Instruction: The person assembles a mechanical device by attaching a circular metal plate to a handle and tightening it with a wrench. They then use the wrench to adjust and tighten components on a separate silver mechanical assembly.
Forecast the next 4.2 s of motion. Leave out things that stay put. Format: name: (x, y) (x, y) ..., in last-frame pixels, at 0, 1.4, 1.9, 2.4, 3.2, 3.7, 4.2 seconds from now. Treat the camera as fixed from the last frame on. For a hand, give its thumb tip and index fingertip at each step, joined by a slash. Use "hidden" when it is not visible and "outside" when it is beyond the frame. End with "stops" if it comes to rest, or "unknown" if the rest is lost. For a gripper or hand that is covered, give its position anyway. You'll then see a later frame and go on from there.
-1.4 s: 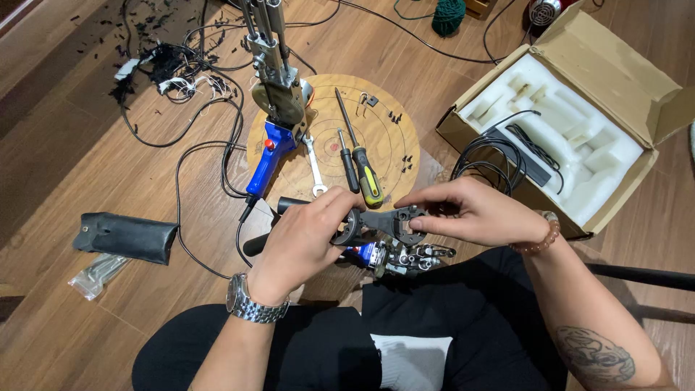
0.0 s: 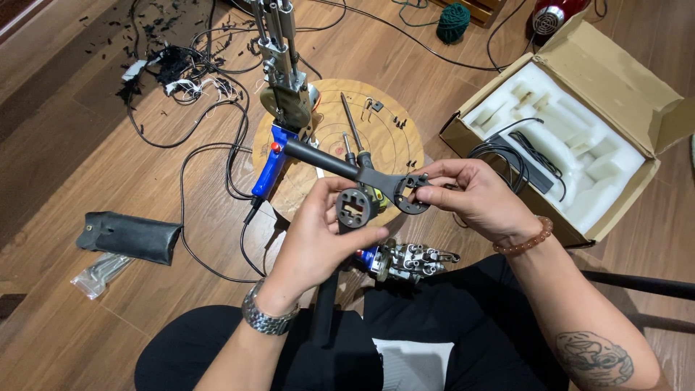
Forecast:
black handle with round metal plate: (338, 255) (324, 238) (333, 231) (323, 235) (331, 239) (323, 250) (326, 242)
black handle with round metal plate: (358, 174) (366, 215) (363, 213) (373, 212) stops
left hand: (386, 239)/(356, 186) (395, 266)/(370, 217) (379, 245)/(364, 204) (347, 233)/(351, 212) (350, 260)/(373, 218) (382, 266)/(400, 222) (390, 275)/(392, 196)
right hand: (413, 195)/(406, 176) (414, 215)/(402, 202) (417, 212)/(405, 200) (417, 212)/(404, 200) (419, 215)/(406, 204) stops

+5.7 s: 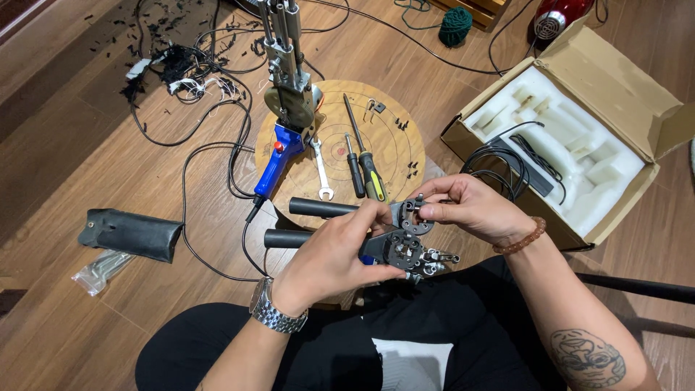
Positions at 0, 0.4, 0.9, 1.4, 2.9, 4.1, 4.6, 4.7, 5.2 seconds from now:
black handle with round metal plate: (347, 244) (347, 244) (348, 252) (348, 251) (344, 236) (338, 232) stops
black handle with round metal plate: (364, 213) (362, 213) (359, 216) (362, 216) (423, 123) (436, 171) (431, 172) (434, 170) (429, 166)
left hand: (396, 276)/(390, 222) (395, 276)/(392, 228) (402, 272)/(389, 228) (404, 268)/(388, 234) (394, 246)/(379, 221) (386, 242)/(372, 212) stops
right hand: (415, 213)/(403, 201) (416, 213)/(404, 201) (417, 213)/(404, 206) (418, 211)/(405, 205) (447, 160)/(447, 151) (441, 188)/(449, 188) (430, 198)/(437, 193) (434, 199)/(439, 195) (440, 179)/(443, 175)

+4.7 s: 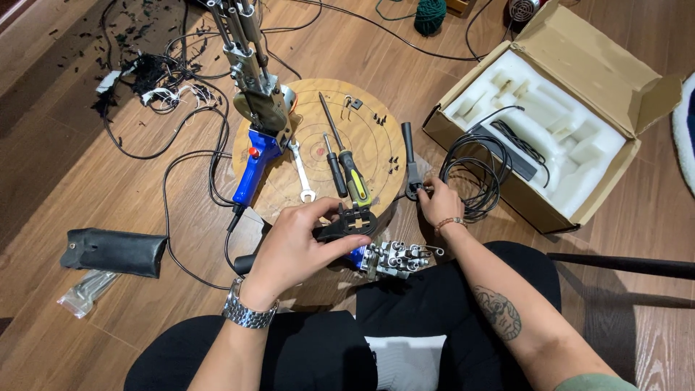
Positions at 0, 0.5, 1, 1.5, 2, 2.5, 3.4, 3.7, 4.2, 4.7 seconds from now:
black handle with round metal plate: (317, 235) (316, 235) (311, 234) (313, 235) (315, 234) (313, 234) (301, 229) stops
black handle with round metal plate: (412, 163) (395, 159) stops
small black metal block: hidden hidden (398, 144) (400, 145) (402, 147) (398, 152) hidden hidden (378, 151) (378, 151)
left hand: (364, 243)/(348, 213) (365, 245)/(349, 211) (362, 246)/(344, 209) (364, 246)/(346, 211) (363, 248)/(346, 213) (363, 248)/(346, 213) (349, 240)/(327, 215) (349, 236)/(332, 219) (358, 235)/(342, 188) (348, 236)/(336, 195)
right hand: (420, 190)/(425, 186) (423, 170)/(426, 166) (399, 145)/(404, 138) (402, 153)/(407, 142) (411, 145)/(407, 141) (407, 143)/(399, 138) (358, 153)/(354, 151) (354, 156)/(351, 151) (346, 207)/(337, 202) (341, 207)/(335, 201)

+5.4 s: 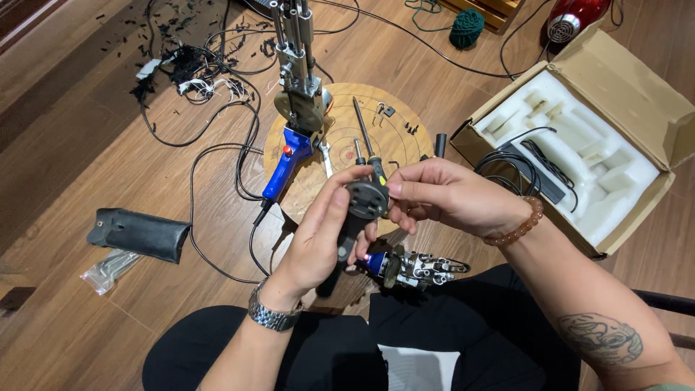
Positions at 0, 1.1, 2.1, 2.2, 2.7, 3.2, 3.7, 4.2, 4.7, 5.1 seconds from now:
black handle with round metal plate: (350, 234) (365, 257) (367, 259) (365, 259) (343, 254) (345, 260) (342, 265) (338, 259) (332, 253) (320, 241)
left hand: (338, 192)/(373, 172) (367, 212)/(372, 170) (368, 220)/(381, 177) (365, 218)/(382, 176) (366, 213)/(368, 172) (360, 207)/(374, 182) (362, 207)/(385, 197) (348, 204)/(393, 220) (339, 204)/(387, 202) (322, 180)/(370, 211)
right hand: (391, 191)/(385, 211) (377, 204)/(378, 224) (385, 201)/(367, 215) (387, 198)/(368, 208) (396, 184)/(404, 213) (391, 186)/(397, 212) (392, 186)/(399, 207) (403, 184)/(405, 200) (401, 185)/(397, 191) (411, 160)/(402, 161)

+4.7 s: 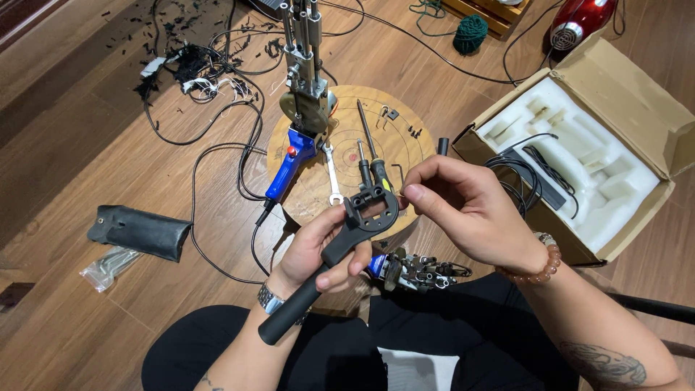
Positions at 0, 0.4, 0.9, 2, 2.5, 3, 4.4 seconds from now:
black handle with round metal plate: (336, 255) (324, 243) (297, 209) (266, 272) (271, 237) (273, 226) (289, 219)
silver open-end wrench: (332, 174) (332, 174) (332, 174) (319, 180) (405, 100) (356, 188) (369, 199)
left hand: (343, 207)/(392, 205) (327, 182)/(375, 214) (279, 163)/(311, 148) (287, 228)/(290, 237) (308, 223)/(293, 243) (305, 218)/(294, 220) (318, 216)/(310, 218)
right hand: (408, 189)/(403, 194) (418, 164)/(408, 164) (409, 166)/(407, 164) (347, 184)/(341, 183) (444, 122)/(451, 130) (396, 197)/(395, 198) (404, 209)/(407, 212)

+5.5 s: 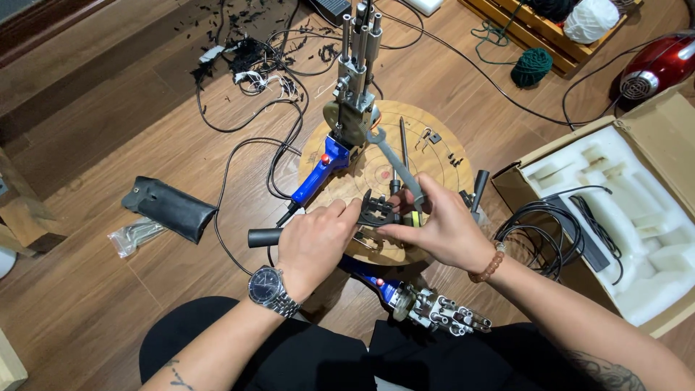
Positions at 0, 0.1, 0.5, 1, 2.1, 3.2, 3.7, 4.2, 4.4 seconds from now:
black handle with round metal plate: (326, 225) (326, 224) (330, 222) (337, 229) (332, 217) (345, 229) (345, 232) stops
silver open-end wrench: (396, 165) (398, 164) (406, 155) (408, 164) (400, 208) (419, 183) (403, 183) (413, 182) (412, 186)
left hand: (353, 227)/(356, 206) (353, 220)/(352, 210) (359, 220)/(355, 212) (384, 236)/(356, 245) (359, 218)/(362, 219) (371, 235)/(357, 237) (367, 244)/(358, 240) (367, 247)/(368, 240) (369, 249)/(366, 240)
right hand: (385, 232)/(410, 207) (383, 229)/(411, 205) (386, 229)/(416, 200) (424, 199)/(407, 211) (434, 230)/(418, 232) (420, 214)/(419, 217) (387, 231)/(420, 222) (394, 239)/(420, 231) (393, 241)/(423, 232)

